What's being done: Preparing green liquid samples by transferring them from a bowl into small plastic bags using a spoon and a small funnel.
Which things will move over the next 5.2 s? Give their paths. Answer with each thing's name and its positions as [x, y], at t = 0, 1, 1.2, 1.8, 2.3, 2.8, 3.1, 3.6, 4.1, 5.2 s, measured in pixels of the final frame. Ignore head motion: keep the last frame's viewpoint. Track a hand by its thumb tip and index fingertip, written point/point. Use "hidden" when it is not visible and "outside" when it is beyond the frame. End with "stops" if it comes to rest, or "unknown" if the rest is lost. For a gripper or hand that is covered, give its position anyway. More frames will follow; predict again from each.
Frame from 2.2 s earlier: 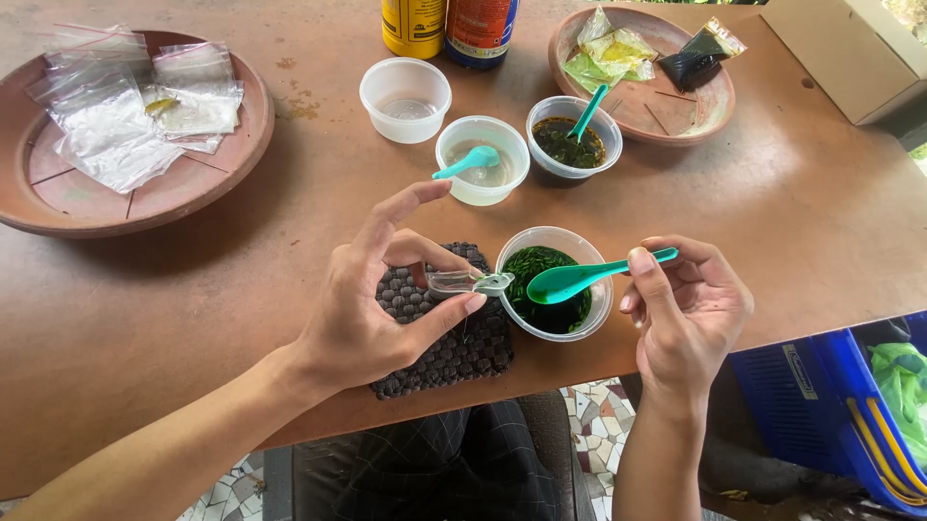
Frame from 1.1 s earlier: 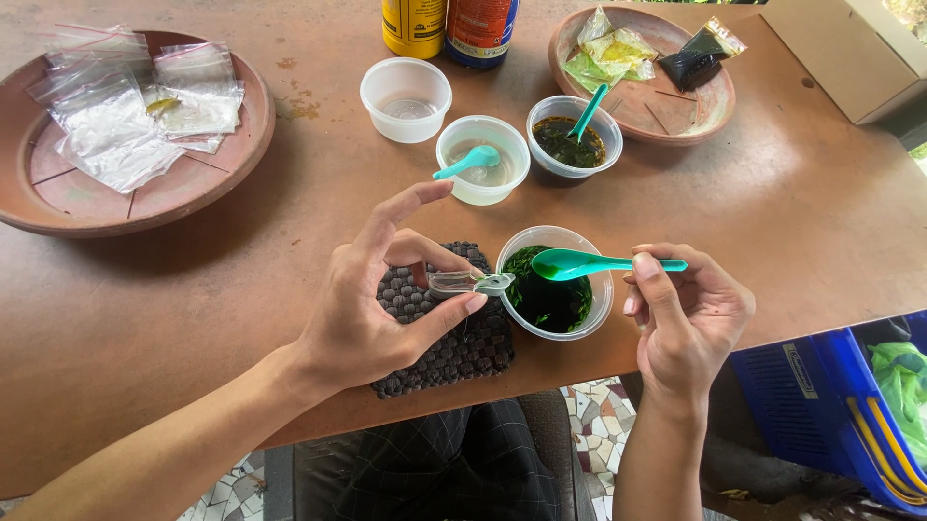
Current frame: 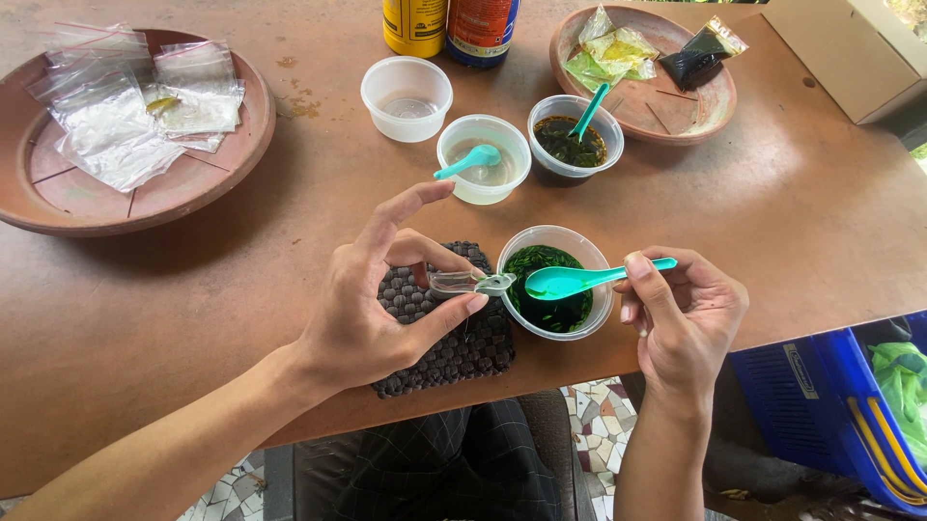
teal plastic soup spoon: [592, 276] [603, 280] [607, 278] [591, 239] [562, 245] [591, 258] [606, 257] [595, 267] stops
left hand: [484, 300]/[447, 188] [483, 303]/[449, 187] [487, 310]/[447, 187] stops
right hand: [635, 258]/[632, 261] [647, 254]/[641, 259] [651, 253]/[641, 257] [643, 209]/[630, 218] [611, 214]/[606, 224] [638, 262]/[640, 256] [656, 239]/[647, 246] [635, 248]/[630, 252] [629, 244]/[625, 252] [645, 242]/[637, 249]

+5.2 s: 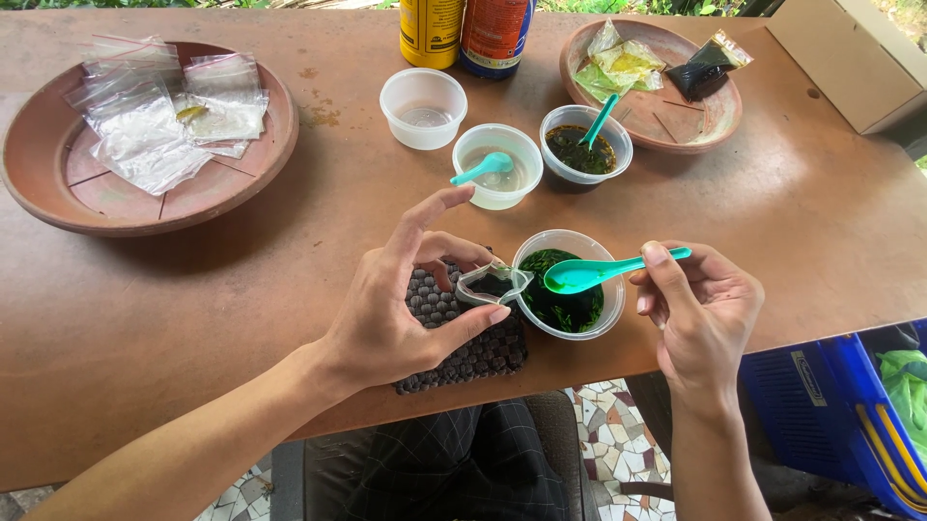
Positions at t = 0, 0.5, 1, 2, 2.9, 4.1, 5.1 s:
teal plastic soup spoon: [608, 269] [607, 270] [614, 263] [583, 264] [613, 266] [605, 271] [568, 238]
right hand: [653, 247]/[645, 254] [641, 248]/[638, 254] [656, 236]/[650, 244] [624, 271]/[629, 264] [658, 247]/[654, 254] [644, 242]/[638, 251] [612, 207]/[608, 212]

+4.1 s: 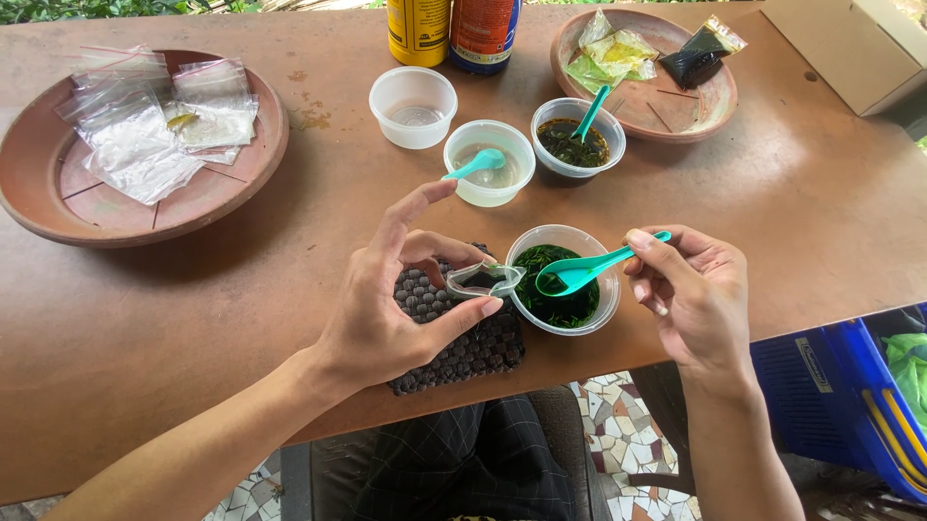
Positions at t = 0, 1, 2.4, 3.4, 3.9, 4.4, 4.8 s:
teal plastic soup spoon: [598, 265] [558, 233] [627, 239] [597, 273] [595, 272] [596, 270] [603, 262]
right hand: [637, 235]/[632, 243] [600, 201]/[597, 206] [681, 230]/[674, 232] [633, 246]/[630, 252] [629, 245]/[626, 251] [627, 244]/[624, 250] [644, 231]/[637, 241]

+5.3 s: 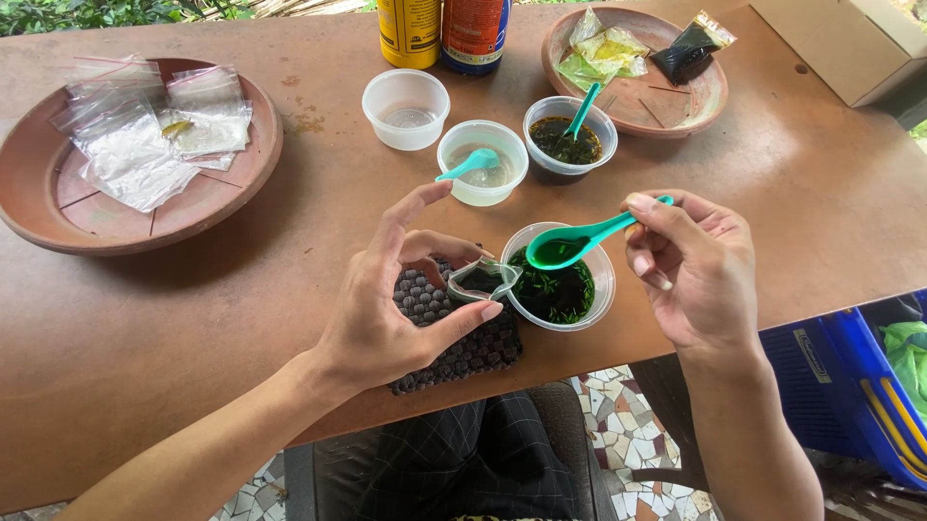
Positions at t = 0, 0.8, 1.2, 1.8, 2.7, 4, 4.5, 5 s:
teal plastic soup spoon: [594, 233] [545, 248] [558, 256] [628, 233] [604, 257] stops
left hand: [494, 307]/[447, 186] [498, 309]/[446, 183] [494, 305]/[445, 184] [489, 295]/[447, 187] [481, 288]/[443, 189] stops
right hand: [641, 201]/[630, 209] [584, 223]/[580, 231] [594, 267]/[601, 255] [684, 222]/[674, 225] [648, 249]/[647, 250] [653, 255]/[647, 253] stops

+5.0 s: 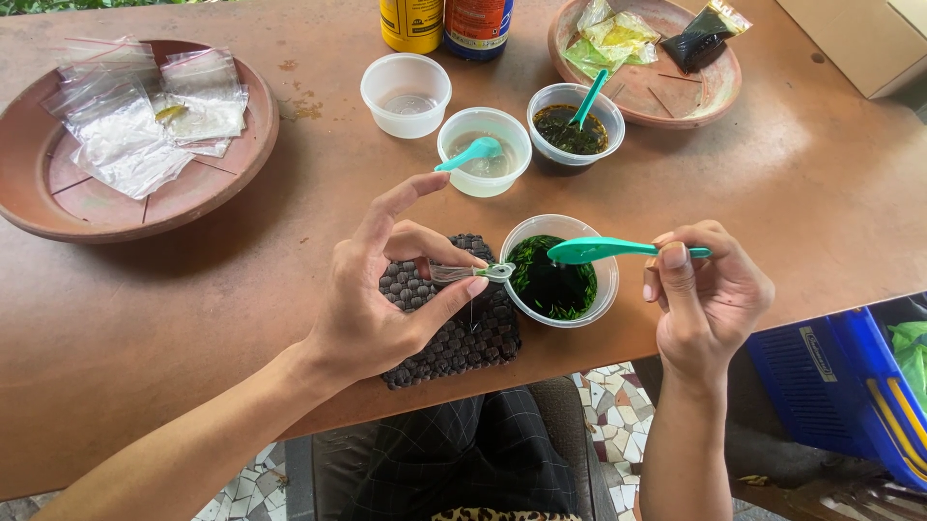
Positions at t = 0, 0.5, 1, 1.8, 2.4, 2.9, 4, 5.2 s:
teal plastic soup spoon: [618, 247] [610, 255] [607, 260] [623, 245] [577, 222] [552, 233] [635, 222] [613, 238]
left hand: [482, 284]/[446, 179] [490, 293]/[445, 176] [490, 296]/[446, 175] [494, 300]/[446, 175] [498, 300]/[449, 171] [499, 299]/[447, 171] [489, 277]/[448, 174] [483, 273]/[444, 169]
right hand: [669, 245]/[660, 248] [655, 241]/[651, 247] [641, 241]/[639, 251] [663, 209]/[655, 220] [617, 182]/[615, 201] [597, 200]/[591, 210] [690, 210]/[679, 214] [661, 223]/[653, 228]

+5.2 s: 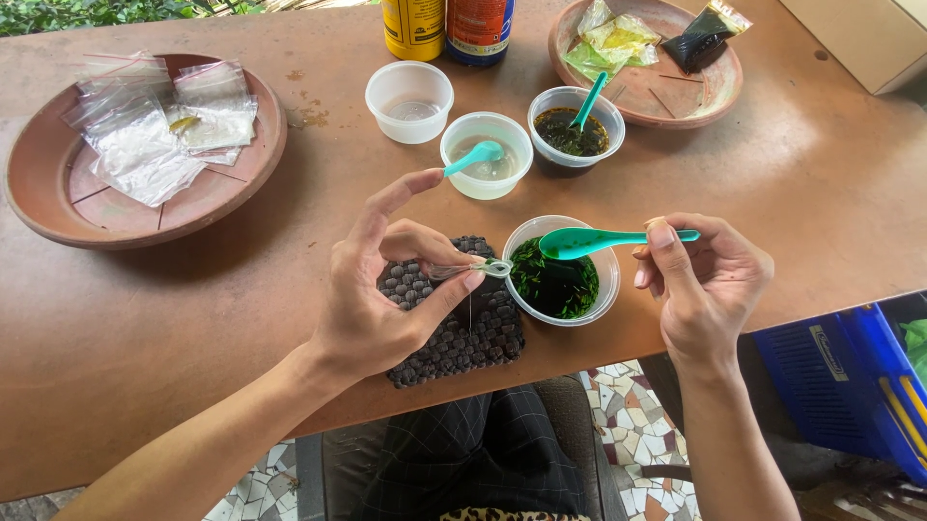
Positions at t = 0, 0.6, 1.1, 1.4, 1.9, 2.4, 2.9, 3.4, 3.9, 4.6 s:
teal plastic soup spoon: [610, 239] [596, 258] [584, 274] stops
left hand: [481, 275]/[440, 175] [482, 292]/[440, 177] [484, 301]/[447, 178] [480, 308]/[451, 181] [439, 241]/[456, 183] [460, 245]/[479, 254] [462, 238]/[470, 246] [458, 235]/[462, 242] [454, 233]/[455, 239] [441, 230]/[446, 235]
right hand: [658, 224]/[650, 228] [616, 240]/[618, 236] [494, 330]/[519, 318] [466, 301]/[485, 304] [464, 298]/[476, 307] [465, 301]/[477, 305] [472, 296]/[477, 308] [463, 292]/[474, 304] [465, 288]/[477, 292] [505, 269]/[506, 287]

